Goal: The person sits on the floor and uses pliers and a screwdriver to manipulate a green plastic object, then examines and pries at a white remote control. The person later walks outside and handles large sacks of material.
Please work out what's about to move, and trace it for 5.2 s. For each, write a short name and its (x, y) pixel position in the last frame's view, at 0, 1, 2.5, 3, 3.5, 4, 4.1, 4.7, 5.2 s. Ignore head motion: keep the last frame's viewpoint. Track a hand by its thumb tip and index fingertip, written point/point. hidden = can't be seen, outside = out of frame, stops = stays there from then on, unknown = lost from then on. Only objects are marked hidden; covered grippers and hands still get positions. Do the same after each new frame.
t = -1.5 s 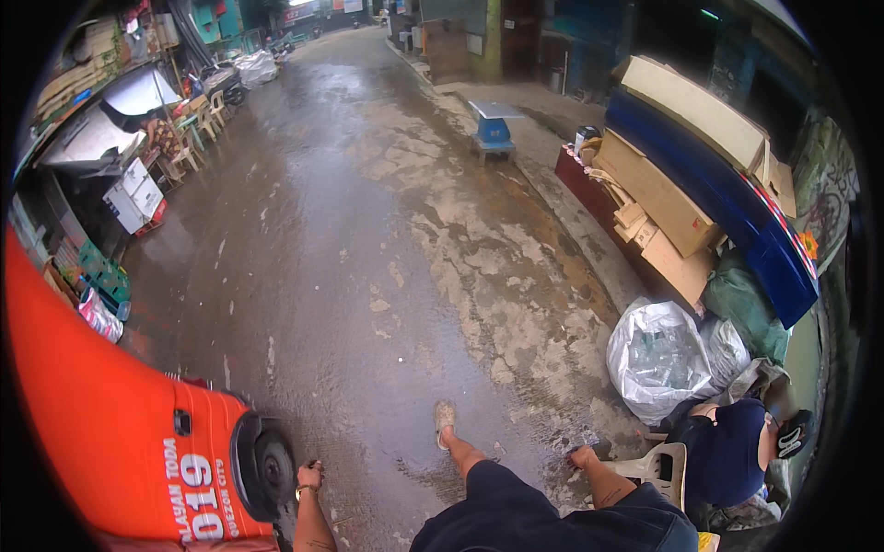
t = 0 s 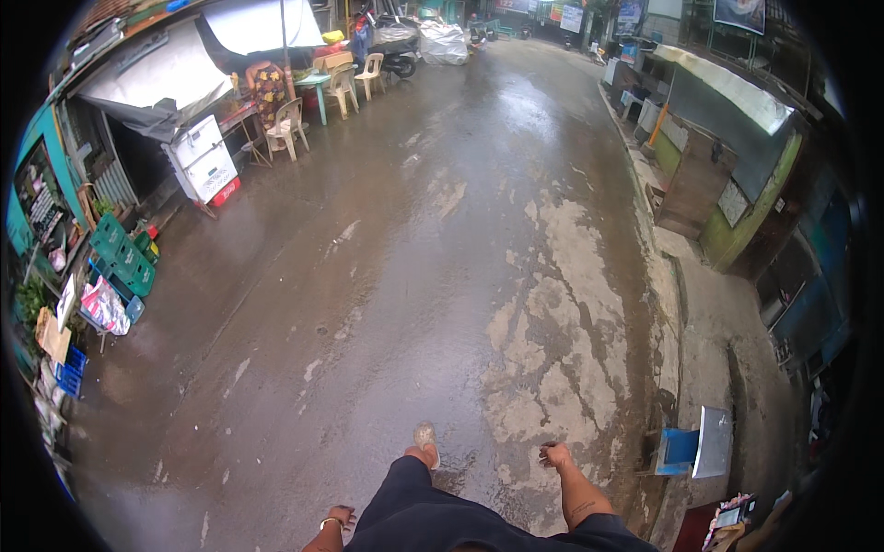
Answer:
left hand: (353, 506)/(355, 509) (430, 216)/(427, 225) (411, 93)/(410, 97) (414, 73)/(412, 76) (424, 73)/(424, 76) (424, 61)/(422, 64) stops
right hand: (542, 449)/(540, 447) (517, 199)/(517, 203) (462, 94)/(462, 96) (464, 86)/(464, 87) (465, 69)/(465, 71) (465, 69)/(464, 70) (458, 60)/(458, 61) (459, 61)/(458, 62) (428, 48)/(428, 49)

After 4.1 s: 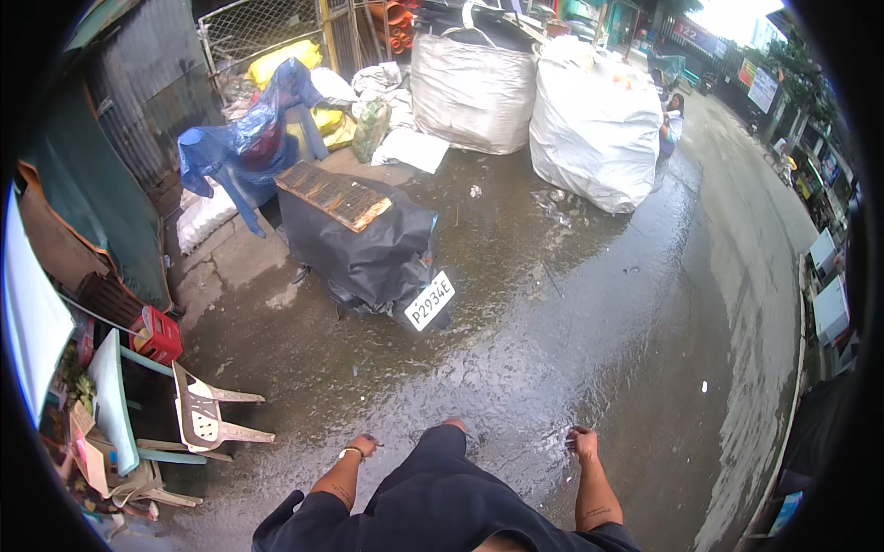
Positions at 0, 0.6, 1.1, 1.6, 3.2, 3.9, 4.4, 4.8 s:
pale gray sack with blue logo: hidden hidden (386, 66) (386, 66) (377, 46) (370, 19) (376, 34) (368, 42)
left hand: (379, 440)/(376, 444) (452, 328)/(450, 334) (468, 238)/(466, 247) (390, 144)/(390, 152) (401, 130)/(405, 135) (420, 142)/(424, 149) (399, 111)/(403, 117) (381, 94)/(384, 101)
right hand: (572, 431)/(569, 429) (597, 336)/(592, 342) (527, 135)/(528, 139) (485, 138)/(488, 142) (384, 33)/(386, 32) (378, 2)/outside (370, 11)/(365, 9) (371, 39)/(365, 36)

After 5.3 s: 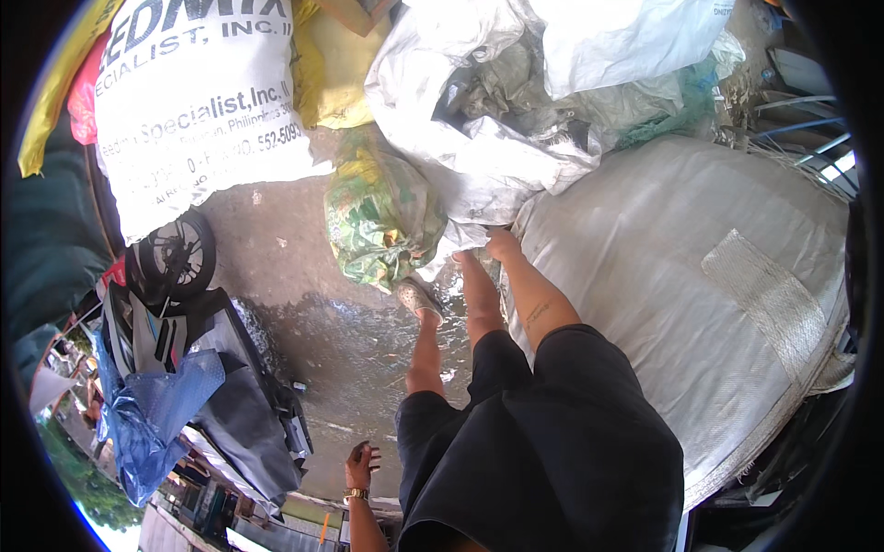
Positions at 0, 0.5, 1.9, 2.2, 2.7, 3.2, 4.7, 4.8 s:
white 25 kg woven sack: (456, 243) (443, 247) (443, 319) (435, 310) (315, 304) (191, 292) (188, 116) (194, 103)
left hand: (363, 444)/(364, 440) (352, 428)/(353, 424) (386, 347)/(377, 320) (342, 337)/(329, 304) (357, 409)/(312, 395) (186, 414)/(190, 402) (116, 146)/(118, 148) (125, 128)/(127, 126)
right hand: (489, 240)/(486, 232) (473, 269)/(480, 263) (447, 385)/(457, 382) (449, 388)/(463, 385) (301, 487)/(314, 475) (245, 478)/(253, 458) (127, 181)/(134, 182) (124, 163)/(131, 167)

